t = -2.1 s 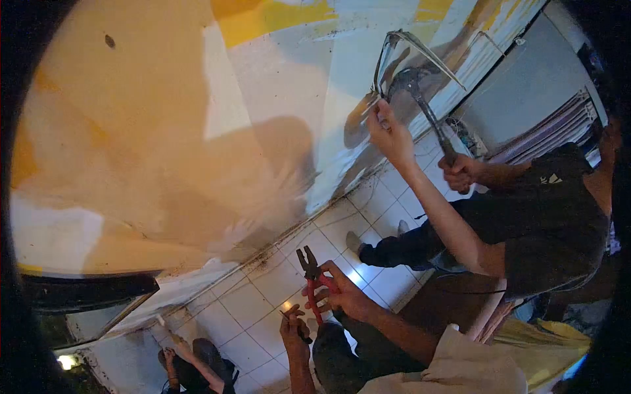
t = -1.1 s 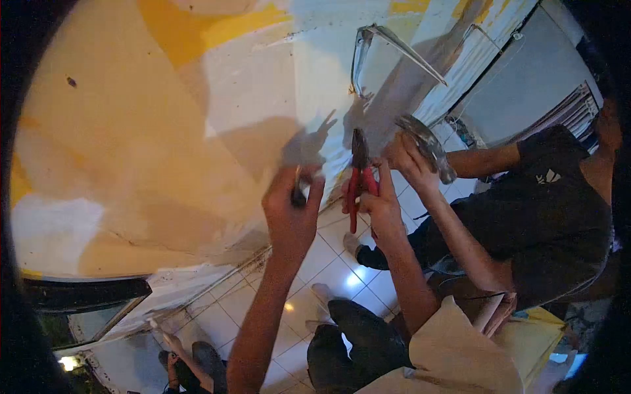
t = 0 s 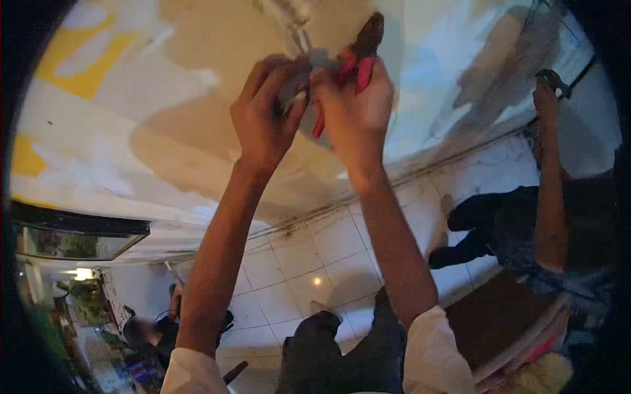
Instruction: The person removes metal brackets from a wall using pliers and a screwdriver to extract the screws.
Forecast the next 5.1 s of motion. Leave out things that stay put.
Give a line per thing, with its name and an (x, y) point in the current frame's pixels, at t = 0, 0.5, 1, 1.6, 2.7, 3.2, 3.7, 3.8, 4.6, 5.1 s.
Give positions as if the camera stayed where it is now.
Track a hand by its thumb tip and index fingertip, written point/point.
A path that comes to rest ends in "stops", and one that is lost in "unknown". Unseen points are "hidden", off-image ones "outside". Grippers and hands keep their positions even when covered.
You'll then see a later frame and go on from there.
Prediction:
red-handled pliers: (357, 59) (361, 96) (349, 63) (343, 61) (365, 127) (350, 129) (347, 109) (345, 102) (332, 107) (371, 149)
black-handled screwdriver: (293, 101) (279, 100) (277, 99) (278, 103) (289, 99) (280, 103) (282, 109) (281, 110) (277, 110) (283, 102)
long thin screw: hidden (309, 77) hidden hidden (316, 77) (307, 79) (308, 84) (315, 73) (315, 66) (339, 84)
left hand: (302, 83)/(301, 64) (302, 83)/(277, 66) (301, 84)/(296, 77) (301, 85)/(296, 84) (316, 77)/(313, 86) (306, 80)/(305, 90) (306, 83)/(304, 91) (304, 85)/(303, 92) (303, 88)/(295, 89) (312, 76)/(305, 86)
right hand: (323, 72)/(338, 64) (336, 105)/(342, 94) (315, 71)/(333, 58) (319, 72)/(333, 61) (393, 160)/(341, 133) (384, 167)/(327, 132) (389, 137)/(326, 122) (387, 130)/(327, 120) (349, 138)/(313, 125) (404, 192)/(355, 168)

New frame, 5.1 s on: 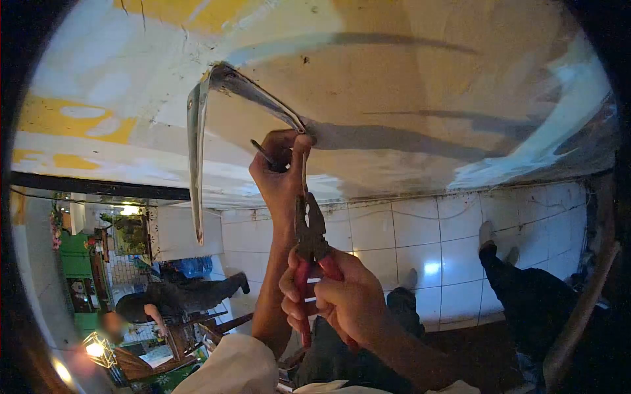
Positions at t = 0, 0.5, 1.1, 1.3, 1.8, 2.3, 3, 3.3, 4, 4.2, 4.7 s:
red-handled pliers: (314, 251) (351, 298) (351, 282) (365, 276) (365, 274) (306, 301) (273, 346) (259, 338) (228, 321) stops
black-handled screwdriver: (274, 163) (284, 163) (273, 148) (277, 147) (278, 147) (268, 262) (264, 348) (247, 355) (223, 350) (223, 351) (224, 334)
long thin screw: (305, 175) (351, 225) (344, 204) (359, 192) (361, 200) hidden hidden hidden hidden hidden hidden
left hand: (308, 133)/(303, 139) (310, 134)/(306, 140) (300, 127)/(268, 136) (305, 125)/(274, 136) (306, 122)/(275, 135) (276, 255)/(292, 253) (260, 343)/(263, 342) (246, 354)/(248, 355) (224, 350)/(223, 351) (224, 351)/(224, 352) (221, 334)/(224, 333)
right hand: (314, 301)/(291, 266) (351, 340)/(327, 302) (356, 334)/(328, 299) (369, 330)/(340, 289) (369, 322)/(345, 286) (312, 325)/(304, 307) (273, 348)/(276, 349) (259, 342)/(264, 341) (226, 321)/(232, 324) (220, 313)/(226, 316) (227, 317)/(229, 320)

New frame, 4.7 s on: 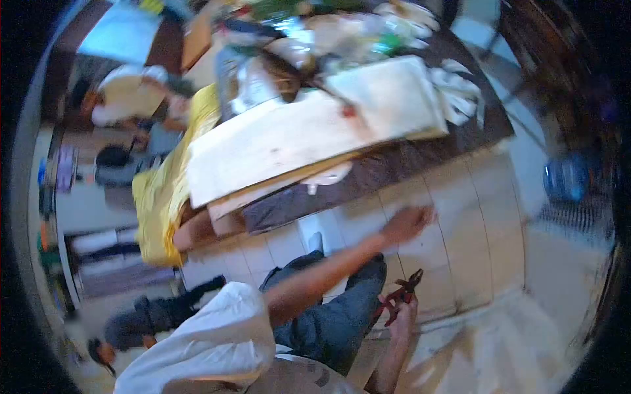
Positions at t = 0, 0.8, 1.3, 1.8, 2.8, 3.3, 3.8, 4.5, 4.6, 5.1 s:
red-handled pliers: (405, 292) (260, 325) (228, 387) outside outside outside outside outside outside outside
black-handled screwdriver: (426, 217) (272, 377) outside outside outside outside outside outside outside outside
left hand: (431, 219)/(429, 217) (266, 372)/(272, 371) outside outside outside outside outside outside outside outside
right hand: (395, 301)/(400, 284) (267, 332)/(262, 326) (230, 389)/(232, 389) outside outside outside outside outside outside outside

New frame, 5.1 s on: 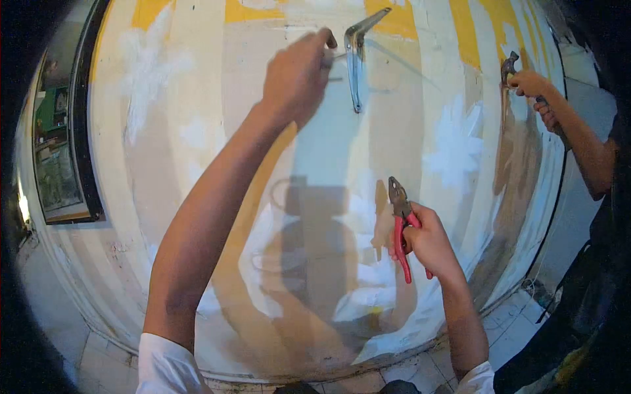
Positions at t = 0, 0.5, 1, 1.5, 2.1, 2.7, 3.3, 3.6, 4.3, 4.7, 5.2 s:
red-handled pliers: (403, 214) (387, 148) (381, 180) (404, 205) (416, 180) (397, 156) (374, 68) (368, 61) (379, 79) (391, 114) (406, 99)
black-handled screwdriver: (330, 57) (344, 36) (346, 36) (344, 36) (344, 35) (349, 39) (339, 34) (337, 34) (315, 66) (347, 184) (365, 134)
left hand: (336, 63)/(331, 44) (345, 38)/(355, 24) (337, 36)/(348, 21) (336, 35)/(347, 24) (339, 35)/(350, 22) (342, 34)/(348, 21) (332, 27)/(332, 23) (332, 27)/(330, 23) (334, 16)/(327, 6) (379, 170)/(362, 160) (384, 124)/(378, 131)
right hand: (405, 230)/(396, 218) (387, 174)/(379, 150) (391, 208)/(371, 186) (399, 256)/(400, 205) (400, 235)/(408, 177) (406, 200)/(403, 157) (407, 103)/(388, 69) (400, 86)/(379, 63) (408, 115)/(387, 81) (407, 146)/(397, 109) (391, 104)/(387, 117)

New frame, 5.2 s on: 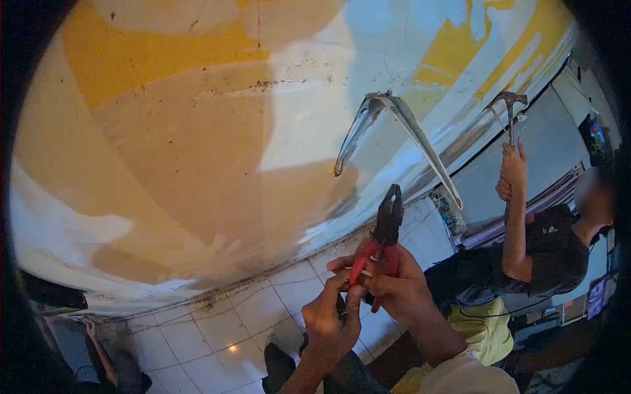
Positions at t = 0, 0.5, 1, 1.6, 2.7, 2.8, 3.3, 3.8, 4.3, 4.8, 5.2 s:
red-handled pliers: (384, 238) (387, 188) (388, 172) (388, 168) (383, 168) (382, 169) (371, 215) (396, 224) (396, 214) (395, 184) (421, 170)
black-handled screwdriver: (343, 303) (362, 282) (362, 280) (369, 282) (360, 279) (363, 278) (352, 307) (384, 218) (426, 180) (430, 188) (395, 213)
L-shaped metal shelf bracket: (381, 100) (381, 100) (381, 100) (381, 100) (381, 100) (381, 100) (381, 100) (381, 100) (391, 106) (390, 108) (349, 100)
left hand: (357, 284)/(349, 271) (377, 253)/(371, 245) (380, 242)/(380, 237) (389, 244)/(384, 233) (387, 246)/(385, 249) (389, 246)/(388, 247) (377, 280)/(369, 278) (418, 164)/(415, 195) (418, 133)/(418, 158) (431, 152)/(407, 165) (388, 163)/(378, 156)
right hand: (368, 286)/(359, 237) (400, 253)/(374, 196) (400, 250)/(388, 174) (403, 240)/(385, 168) (405, 219)/(375, 212) (399, 227)/(376, 212) (378, 282)/(355, 232) (400, 273)/(381, 235) (410, 250)/(406, 235) (423, 228)/(398, 202) (438, 222)/(427, 192)

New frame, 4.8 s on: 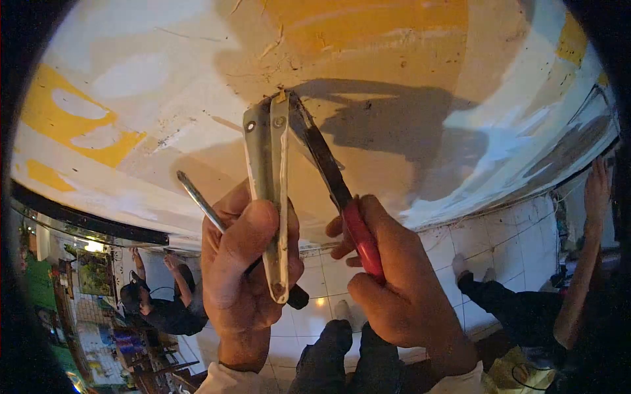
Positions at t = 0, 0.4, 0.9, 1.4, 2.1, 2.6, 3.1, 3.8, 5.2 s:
red-handled pliers: (346, 205) (350, 199) (366, 199) (359, 196) (393, 214) (443, 204) (436, 206) (412, 209) (505, 205)
black-handled screwdriver: (237, 244) (242, 251) (251, 256) (252, 251) (294, 268) (265, 234) (248, 222) (260, 240) (354, 262)
L-shaped metal shelf bracket: (275, 110) (259, 106) (269, 110) (269, 105) (319, 125) (311, 115) (302, 114) (308, 115) (375, 124)
left hand: (248, 194)/(281, 196) (213, 201)/(249, 181) (228, 205)/(257, 177) (217, 199)/(260, 177) (268, 214)/(319, 203) (270, 222)/(320, 202) (266, 214)/(301, 191) (262, 217)/(295, 207) (352, 213)/(393, 235)
right hand: (368, 278)/(342, 230) (366, 284)/(360, 235) (379, 285)/(384, 236) (375, 282)/(380, 235) (413, 295)/(392, 238) (446, 298)/(428, 270) (440, 290)/(438, 250) (412, 284)/(417, 240) (501, 289)/(508, 254)

